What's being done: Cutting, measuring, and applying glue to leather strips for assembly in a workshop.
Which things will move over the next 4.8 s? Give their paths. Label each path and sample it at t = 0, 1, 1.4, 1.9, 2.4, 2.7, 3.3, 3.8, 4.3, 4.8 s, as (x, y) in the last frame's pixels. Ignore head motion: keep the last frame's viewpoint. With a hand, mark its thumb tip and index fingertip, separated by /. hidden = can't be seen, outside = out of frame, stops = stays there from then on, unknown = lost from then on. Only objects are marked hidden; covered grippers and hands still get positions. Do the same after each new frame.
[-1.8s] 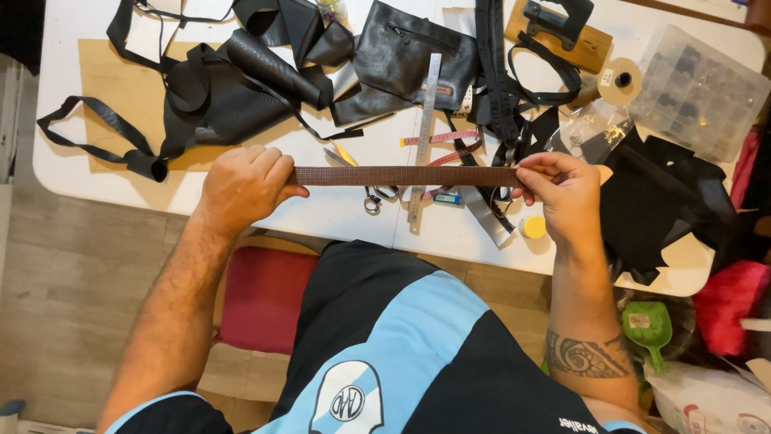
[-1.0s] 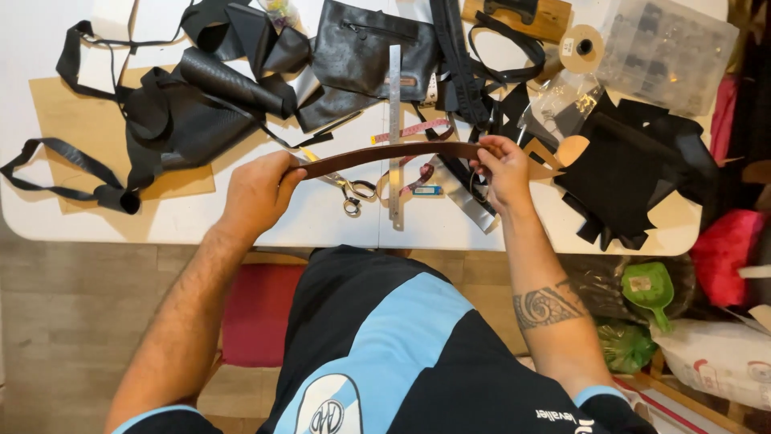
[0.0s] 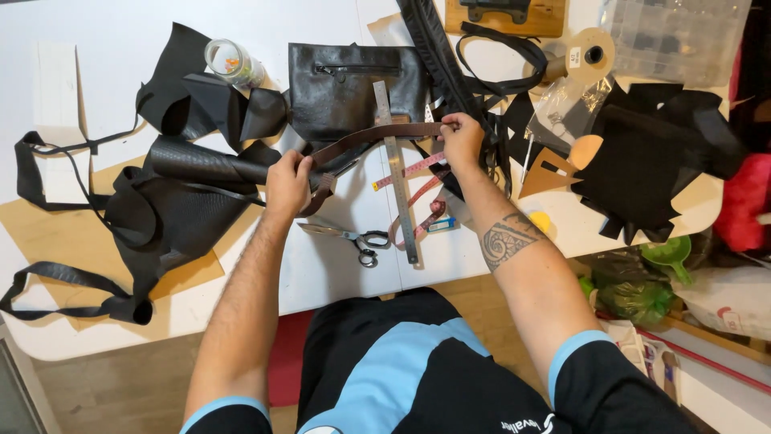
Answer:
brown leather strip: (373, 133) (400, 232) (408, 257) (399, 267) (380, 273) (393, 276) (400, 286) (383, 307) (390, 307) (390, 302)
brown leather strip: (373, 133) (400, 232) (408, 257) (399, 267) (380, 273) (393, 276) (400, 286) (383, 307) (390, 307) (390, 302)
left hand: (308, 156)/(307, 164) (317, 262)/(296, 252) (328, 291)/(307, 279) (345, 292)/(330, 284) (351, 289)/(338, 279) (360, 301)/(349, 288) (368, 306)/(365, 309) (358, 314)/(357, 310) (359, 323)/(355, 316) (352, 315)/(354, 313)
right hand: (443, 127)/(440, 119) (487, 210)/(487, 199) (493, 232)/(494, 222) (471, 248)/(471, 241) (423, 276)/(418, 267) (363, 294)/(352, 284) (370, 302)/(375, 301) (407, 304)/(407, 299) (421, 311)/(421, 295) (428, 288)/(428, 291)

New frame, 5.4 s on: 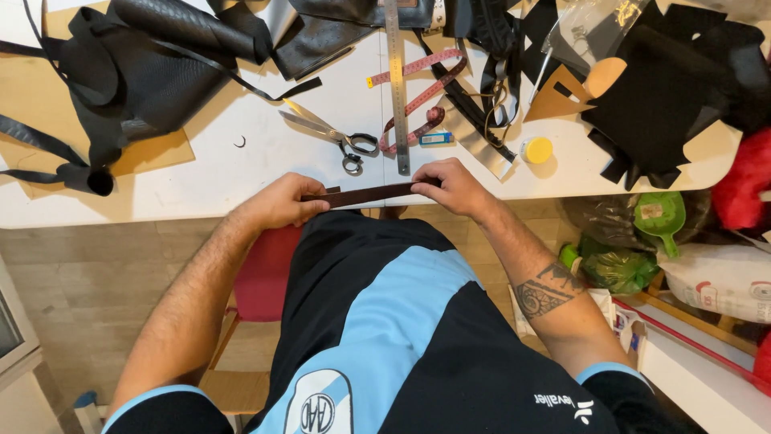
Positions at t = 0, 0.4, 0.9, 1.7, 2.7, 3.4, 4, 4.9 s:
brown leather strip: (367, 194) (369, 177) (376, 164) (380, 173) (373, 80) (382, 61) (363, 56) (360, 55)
brown leather strip: (367, 194) (369, 177) (376, 164) (380, 173) (373, 80) (382, 61) (363, 56) (360, 55)
left hand: (326, 207)/(328, 208) (299, 190)/(305, 197) (276, 179)/(284, 189) (377, 162)/(367, 165) (333, 96)/(350, 118) (369, 116)/(385, 132) (361, 113)/(388, 138) (365, 123)/(384, 129)
right hand: (412, 183)/(411, 183) (436, 163)/(434, 165) (474, 152)/(473, 151) (388, 181)/(394, 204) (401, 126)/(385, 126) (407, 91)/(397, 83) (376, 124)/(379, 112) (374, 141)/(381, 114)

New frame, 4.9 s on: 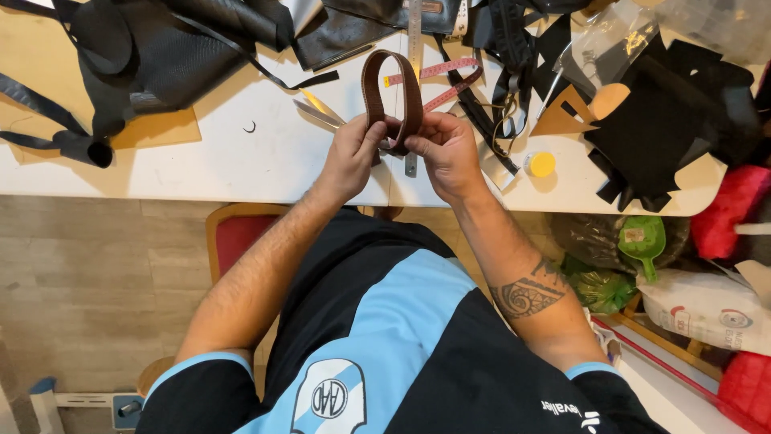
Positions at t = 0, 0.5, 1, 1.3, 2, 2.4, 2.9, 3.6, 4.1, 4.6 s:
brown leather strip: (388, 54) (375, 49) (366, 49) (317, 118) (343, 176) (351, 183) (313, 148) (280, 142) (324, 119) (352, 136)
brown leather strip: (388, 54) (375, 49) (366, 49) (317, 118) (343, 176) (351, 183) (313, 148) (280, 142) (324, 119) (352, 136)
metal scissors with black handles: (328, 117) (328, 117) (328, 117) (328, 117) (328, 117) (328, 117) (328, 117) (335, 122) (357, 155) (332, 151)
left hand: (386, 121)/(402, 129) (366, 105)/(388, 121) (354, 101)/(373, 117) (243, 80)/(255, 85) (342, 179)/(351, 173) (344, 193)/(330, 207) (292, 158)/(297, 177) (266, 156)/(273, 181) (323, 132)/(326, 155) (340, 151)/(342, 177)
right hand: (393, 139)/(402, 114) (388, 151)/(395, 129) (387, 148)/(391, 126) (389, 164)/(387, 152) (346, 185)/(341, 158) (362, 181)/(354, 163) (367, 172)/(367, 165) (372, 174)/(378, 157) (389, 239)/(392, 215) (367, 214)/(373, 195)

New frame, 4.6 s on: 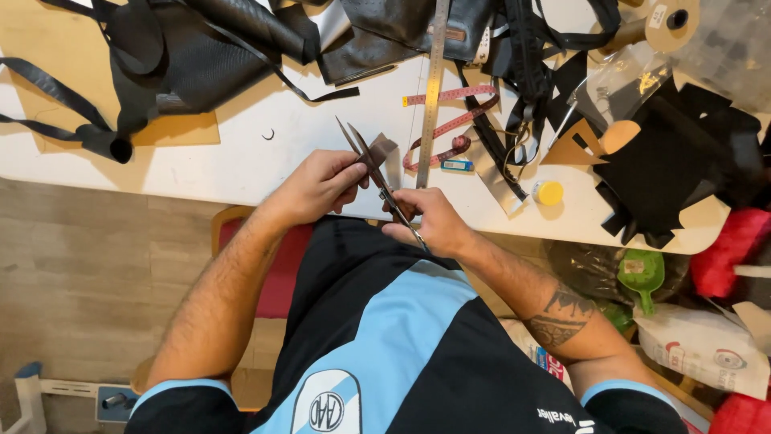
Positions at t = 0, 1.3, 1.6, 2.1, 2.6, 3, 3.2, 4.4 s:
brown leather strip: (375, 153) (379, 167) (377, 171) (359, 162) (356, 158) (372, 163) (387, 169) (437, 225)
brown leather strip: (375, 153) (379, 167) (377, 171) (359, 162) (356, 158) (372, 163) (387, 169) (437, 225)
metal scissors with black handles: (384, 189) (385, 199) (387, 199) (392, 195) (402, 133) (392, 129) stops
left hand: (361, 167)/(360, 192) (368, 188)/(364, 209) (376, 188)/(371, 207) (371, 182)/(368, 203) (360, 172)/(362, 191) (373, 164)/(373, 177) (386, 173)/(382, 179) (357, 294)/(357, 298)
right hand: (382, 230)/(388, 211) (395, 233)/(394, 218) (396, 233)/(396, 216) (398, 225)/(402, 214) (403, 167)/(419, 139) (383, 161)/(380, 147) (378, 182)/(382, 159) (525, 163)/(525, 123)

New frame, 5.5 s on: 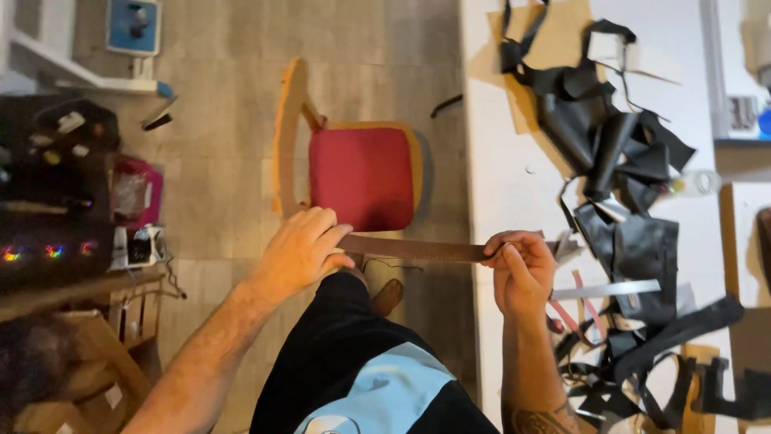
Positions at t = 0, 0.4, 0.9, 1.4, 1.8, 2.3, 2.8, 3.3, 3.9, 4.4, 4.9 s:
brown leather strip: (413, 250) (236, 217) (118, 160) (122, 80) (131, 44) (149, 91) (302, 295) (486, 289) (542, 181) (527, 178) (527, 174)
brown leather strip: (413, 250) (235, 217) (117, 160) (121, 80) (131, 44) (149, 91) (302, 295) (486, 289) (542, 181) (527, 179) (527, 175)
green glue tube with yellow cap: outside outside outside outside outside outside (276, 203) (403, 199) (518, 137) (512, 132) (515, 162)
left hand: (357, 264)/(346, 232) (209, 221)/(211, 200) (110, 145)/(113, 152) (14, 33)/(8, 26) outside outside (270, 200)/(281, 195) (395, 197)/(408, 193) (513, 136)/(522, 132) (508, 127)/(517, 130) (514, 159)/(523, 168)
right hand: (507, 247)/(509, 243) (251, 209)/(253, 190) (97, 155)/(101, 150) (126, 99)/(128, 99) (122, 64)/(121, 68) (131, 112)/(129, 111) (277, 301)/(279, 302) (459, 288)/(460, 290) (547, 209)/(548, 209) (530, 204)/(539, 208) (503, 183)/(516, 196)

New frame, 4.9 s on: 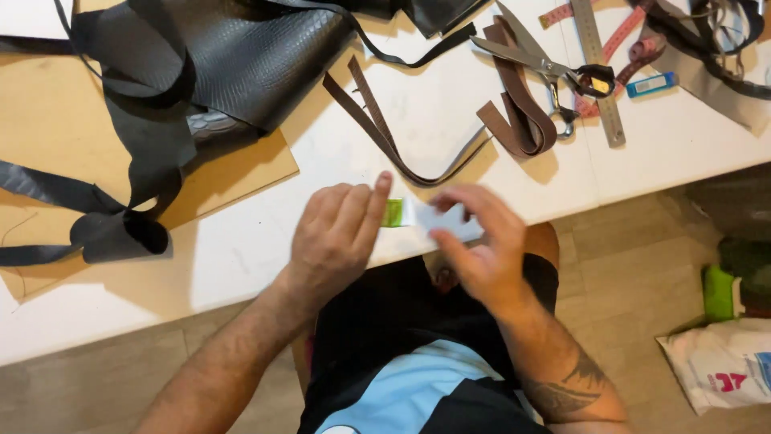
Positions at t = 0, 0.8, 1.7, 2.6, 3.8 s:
brown leather strip: (404, 169) (410, 176) (406, 179) (368, 211) (368, 211)
brown leather strip: (407, 169) (417, 178) (434, 152) (447, 114) (439, 96)
green glue tube with yellow cap: (393, 213) (556, 168) (562, 170) (544, 164) (477, 216)
left hand: (372, 204)/(391, 180) (380, 134)/(379, 132) (392, 179)/(387, 183) (441, 107)/(438, 83) (413, 233)/(416, 222)
right hand: (439, 223)/(454, 182) (549, 173)/(548, 172) (553, 180)/(550, 174) (541, 171)/(527, 164) (465, 241)/(450, 224)

